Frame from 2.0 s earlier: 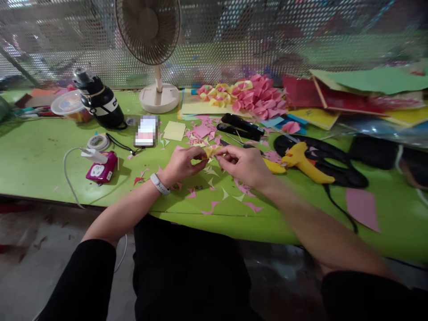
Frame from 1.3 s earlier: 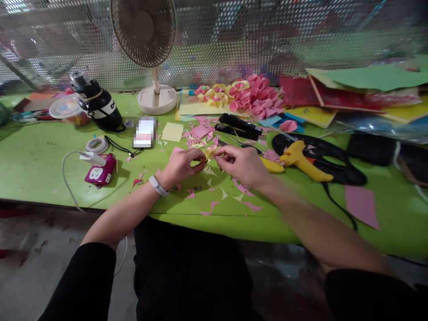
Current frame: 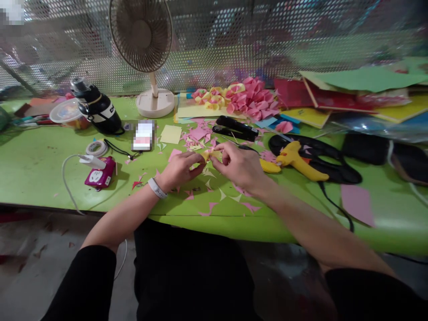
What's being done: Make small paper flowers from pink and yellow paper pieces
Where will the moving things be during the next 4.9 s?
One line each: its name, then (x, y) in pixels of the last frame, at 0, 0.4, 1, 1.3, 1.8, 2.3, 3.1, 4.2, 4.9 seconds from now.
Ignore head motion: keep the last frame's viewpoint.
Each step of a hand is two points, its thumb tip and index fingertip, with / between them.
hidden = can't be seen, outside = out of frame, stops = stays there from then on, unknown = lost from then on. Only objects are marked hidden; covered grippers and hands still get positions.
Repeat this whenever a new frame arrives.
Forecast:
small yellow paper flower: (207, 155) (212, 148) (230, 99) hidden hidden hidden hidden hidden hidden
yellow paper square: (171, 135) (171, 135) (171, 135) (171, 135) (170, 137) (181, 120) (204, 154) stops
left hand: (204, 165)/(203, 165) (198, 157)/(200, 153) (202, 167)/(205, 165) (203, 168)/(207, 166) (203, 168)/(208, 163) (182, 139)/(186, 140) (202, 152)/(204, 151) (205, 161)/(204, 156) (203, 160)/(201, 153)
right hand: (212, 157)/(213, 153) (216, 153)/(216, 154) (231, 93)/(233, 101) (180, 130)/(182, 120) (177, 140)/(178, 142) (185, 124)/(184, 126) (209, 155)/(210, 155) (210, 155)/(211, 153) (210, 153)/(217, 157)

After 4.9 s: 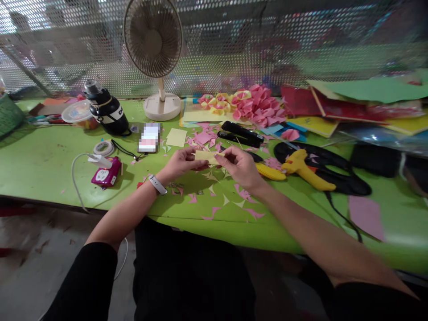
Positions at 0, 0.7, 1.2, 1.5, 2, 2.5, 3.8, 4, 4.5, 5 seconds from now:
left hand: (207, 164)/(205, 157) (204, 160)/(202, 148) (205, 165)/(203, 147) (204, 165)/(201, 148) (205, 163)/(203, 149) (204, 160)/(200, 152) (205, 167)/(203, 156) (201, 161)/(199, 151) (201, 152)/(202, 155) (204, 159)/(203, 156)
right hand: (215, 157)/(221, 162) (212, 163)/(210, 165) (208, 165)/(211, 169) (214, 169)/(214, 172) (212, 162)/(216, 167) (212, 162)/(217, 167) (212, 170)/(214, 171) (216, 165)/(218, 167) (208, 171)/(207, 175) (214, 171)/(204, 170)

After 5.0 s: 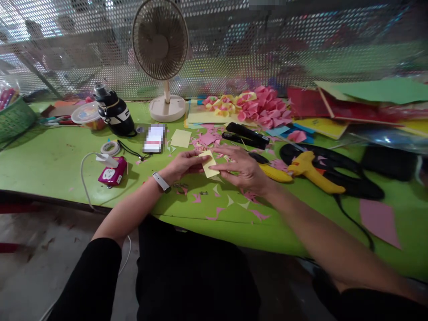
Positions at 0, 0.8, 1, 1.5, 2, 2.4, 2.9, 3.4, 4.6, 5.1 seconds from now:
yellow paper square: (209, 164) (213, 164) (214, 163) (214, 164) (214, 166) (213, 164) (212, 162) (213, 158) (202, 145) (199, 144)
left hand: (208, 159)/(207, 156) (214, 170)/(218, 156) (213, 171)/(218, 156) (214, 168)/(219, 157) (214, 170)/(215, 152) (219, 171)/(215, 174) (219, 170)/(213, 174) (216, 166)/(211, 170) (203, 150)/(200, 150) (200, 147)/(197, 149)
right hand: (219, 171)/(209, 170) (215, 163)/(220, 164) (215, 162)/(221, 164) (215, 164)/(219, 164) (215, 162)/(217, 165) (215, 162)/(218, 166) (213, 161)/(219, 170) (214, 161)/(221, 171) (255, 158)/(262, 162) (259, 160)/(265, 160)

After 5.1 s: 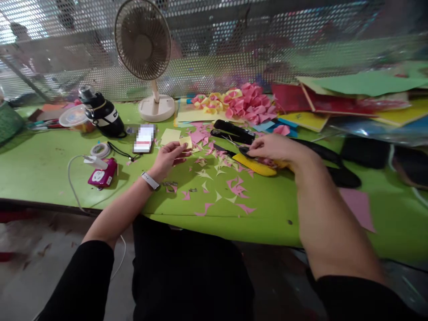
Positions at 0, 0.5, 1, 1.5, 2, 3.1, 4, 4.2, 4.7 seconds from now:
yellow paper square: (185, 143) (184, 142) (185, 144) (185, 146) (185, 145) (189, 148) stops
black-handled scissors: (245, 151) (209, 150) (199, 158) stops
right hand: (244, 155)/(250, 156) (211, 160)/(218, 158) (201, 167)/(206, 167) (201, 166)/(208, 168) stops

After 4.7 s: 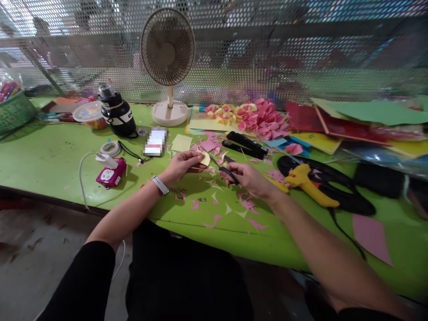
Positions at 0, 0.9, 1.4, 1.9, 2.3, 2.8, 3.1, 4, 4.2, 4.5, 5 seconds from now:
yellow paper square: (205, 159) (205, 160) (201, 172) (200, 177) (200, 177) (200, 177) hidden hidden hidden hidden hidden
black-handled scissors: (222, 169) (252, 161) (261, 164) stops
pink paper square: (209, 144) (209, 144) (209, 144) (209, 144) (202, 149) (206, 167) (215, 163) (216, 164) (218, 165) (220, 172) (220, 169)
left hand: (203, 158)/(203, 158) (201, 158)/(201, 160) (202, 169)/(200, 170) (195, 157)/(195, 160) (194, 154)/(194, 155) (204, 161)/(207, 159) (207, 162)/(212, 153) (213, 169)/(214, 153) (214, 170)/(215, 154) (214, 176)/(218, 159) (215, 173)/(216, 159)
right hand: (217, 174)/(224, 180) (251, 163)/(257, 164) (259, 164)/(266, 165) (231, 151)/(222, 145) (210, 146)/(205, 147) (216, 171)/(206, 169) (219, 169)/(216, 166) (218, 169)/(220, 169) (221, 167)/(224, 167) (220, 167)/(220, 167) (225, 162)/(225, 170)

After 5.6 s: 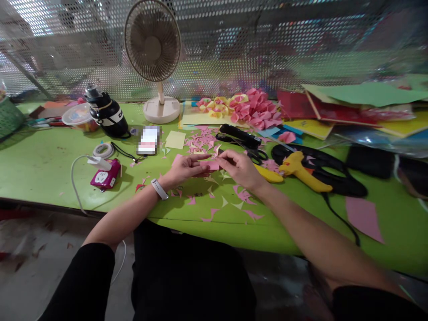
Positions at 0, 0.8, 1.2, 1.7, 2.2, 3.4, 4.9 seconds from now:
left hand: (209, 169)/(212, 156) (208, 165)/(204, 169) (209, 168)/(207, 170) (204, 164)/(202, 167) (204, 158)/(203, 162) (207, 167)/(203, 167) (210, 169)/(210, 167)
right hand: (214, 159)/(219, 166) (215, 170)/(216, 171) (213, 170)/(215, 174) (215, 166)/(219, 169) (209, 172)/(209, 174) (212, 175)/(208, 173) (210, 166)/(213, 168)

